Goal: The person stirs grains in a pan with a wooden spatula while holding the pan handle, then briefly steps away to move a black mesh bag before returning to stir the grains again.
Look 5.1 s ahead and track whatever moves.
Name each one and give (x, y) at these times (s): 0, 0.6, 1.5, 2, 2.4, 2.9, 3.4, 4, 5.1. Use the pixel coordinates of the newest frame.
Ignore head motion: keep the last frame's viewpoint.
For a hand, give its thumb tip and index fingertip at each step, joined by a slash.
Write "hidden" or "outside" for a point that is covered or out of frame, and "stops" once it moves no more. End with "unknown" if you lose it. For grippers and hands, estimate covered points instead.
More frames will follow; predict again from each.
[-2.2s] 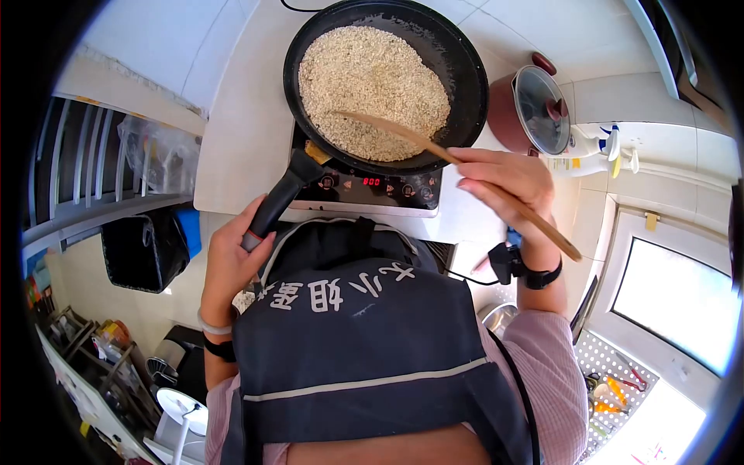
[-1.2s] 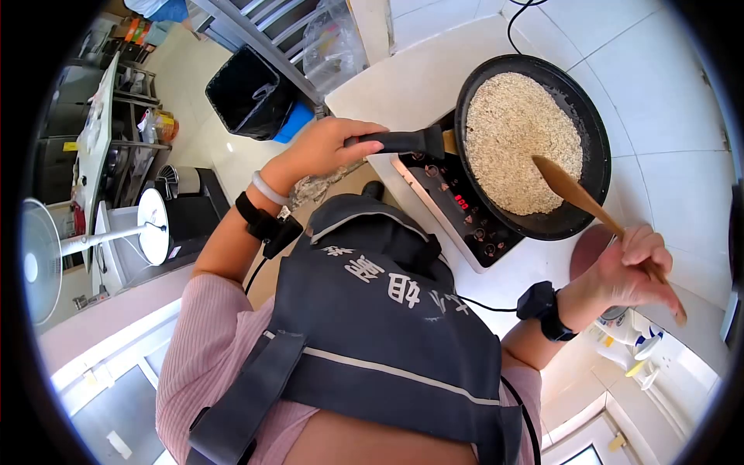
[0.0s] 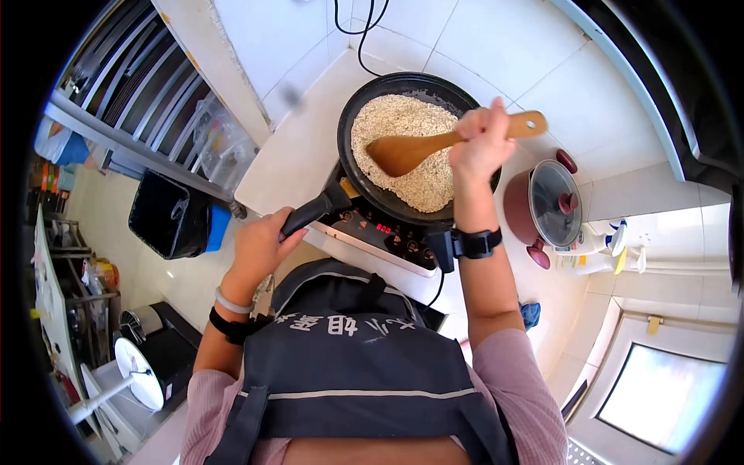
wooden spatula: (453, 137) (521, 147) (464, 163) (459, 115) (509, 119) (450, 169) (480, 168) (472, 175) (459, 160)
right hand: (498, 96)/(489, 125) (580, 129)/(561, 149) (500, 152)/(500, 183) (488, 80)/(488, 104) (538, 95)/(532, 116) (480, 164)/(484, 188) (529, 167)/(519, 194) (532, 169)/(523, 202) (504, 120)/(524, 164)

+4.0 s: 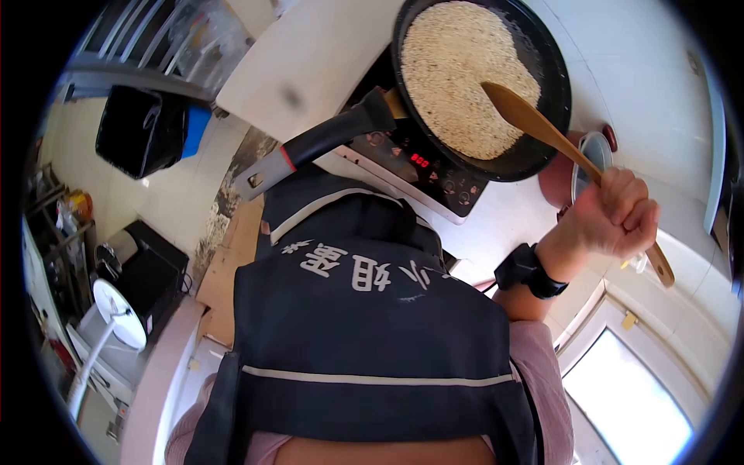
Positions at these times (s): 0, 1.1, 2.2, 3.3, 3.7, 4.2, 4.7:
wooden spatula: (584, 163) (571, 134) (610, 153) (626, 132) (600, 118) (603, 133) (577, 109)
black mesh bag: hidden (317, 309) (297, 311) hidden hidden hidden hidden
left hand: (239, 285)/(248, 280) (296, 314)/(308, 303) (251, 304)/(270, 299) (326, 159)/(329, 102) (331, 161)/(343, 107) (325, 161)/(339, 109) (326, 161)/(338, 111)
right hand: (656, 208)/(626, 225) (664, 150)/(648, 192) (681, 192)/(656, 218) (665, 122)/(649, 148) (630, 101)/(617, 123) (643, 143)/(632, 146) (610, 107)/(600, 136)

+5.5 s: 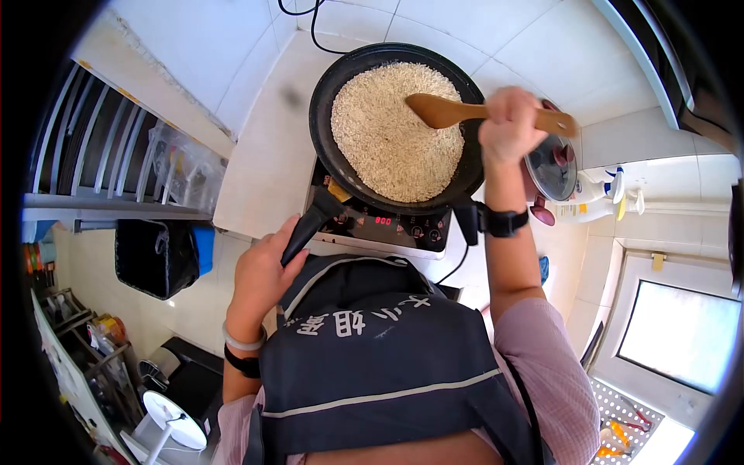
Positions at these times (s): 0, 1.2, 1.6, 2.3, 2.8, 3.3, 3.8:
wooden spatula: (486, 113) (497, 204) (467, 96) (484, 101) (493, 179) (471, 105) (462, 120)
right hand: (519, 89)/(515, 113) (503, 216)/(516, 221) (489, 65)/(491, 90) (523, 81)/(511, 100) (539, 185)/(530, 205) (503, 70)/(503, 101) (457, 110)/(466, 127)

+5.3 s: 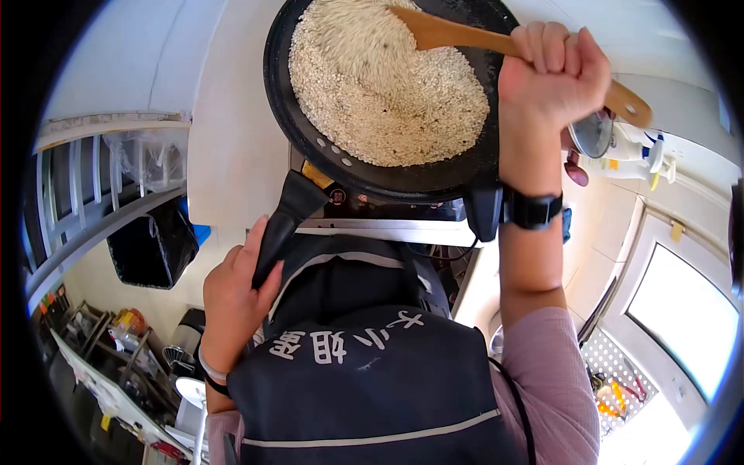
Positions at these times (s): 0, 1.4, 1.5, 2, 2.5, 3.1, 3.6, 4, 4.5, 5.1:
wooden spatula: (517, 48) (528, 82) (517, 96) (560, 153) (521, 217) (514, 81) (526, 214) (566, 122) (533, 45) (528, 192)
right hand: (590, 45)/(575, 71) (602, 123)/(583, 138) (594, 139)/(574, 152) (609, 185)/(596, 168) (541, 244)/(539, 232) (530, 100)/(529, 84) (547, 241)/(534, 228) (592, 139)/(590, 120) (545, 33)/(536, 26) (543, 234)/(545, 219)

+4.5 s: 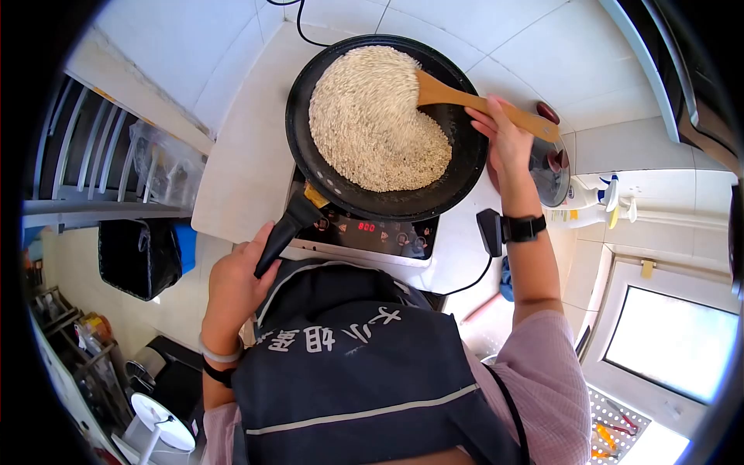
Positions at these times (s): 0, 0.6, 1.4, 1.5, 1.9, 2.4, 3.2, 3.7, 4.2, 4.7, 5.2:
wooden spatula: (484, 107) (466, 200) (500, 149) (473, 151) (505, 108) (516, 135) (515, 132) (472, 103) (447, 195) (437, 168) (524, 157)
right hand: (492, 96)/(487, 93) (482, 233)/(480, 219) (505, 155)/(507, 147) (472, 154)/(474, 146) (519, 101)/(513, 93) (531, 108)/(525, 113) (554, 131)/(546, 128) (487, 93)/(481, 91) (462, 223)/(464, 217) (446, 176)/(445, 168) (545, 154)/(546, 153)

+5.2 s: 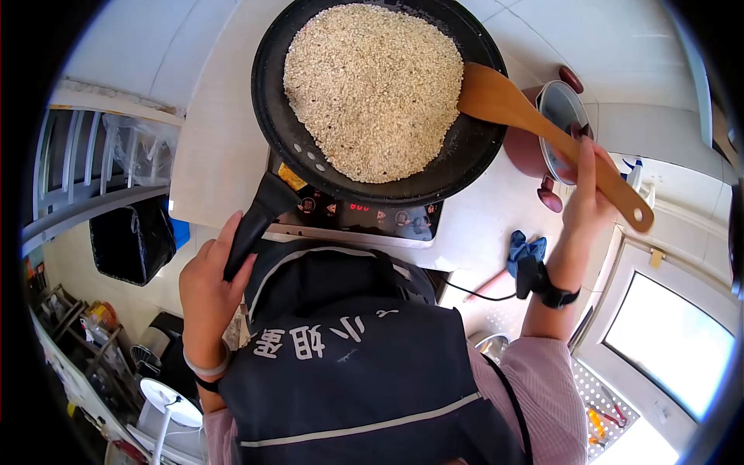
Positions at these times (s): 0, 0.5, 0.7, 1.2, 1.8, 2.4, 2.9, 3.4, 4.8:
wooden spatula: (556, 136) (468, 82) (456, 150) (464, 209) (483, 106) (465, 120) outside (484, 87) (521, 70)
right hand: (584, 139)/(582, 135) (498, 88)/(487, 75) (490, 190)/(483, 182) (484, 236)/(480, 221) (497, 130)/(499, 119) (476, 132)/(478, 119) outside (519, 107)/(507, 103) (539, 60)/(532, 58)

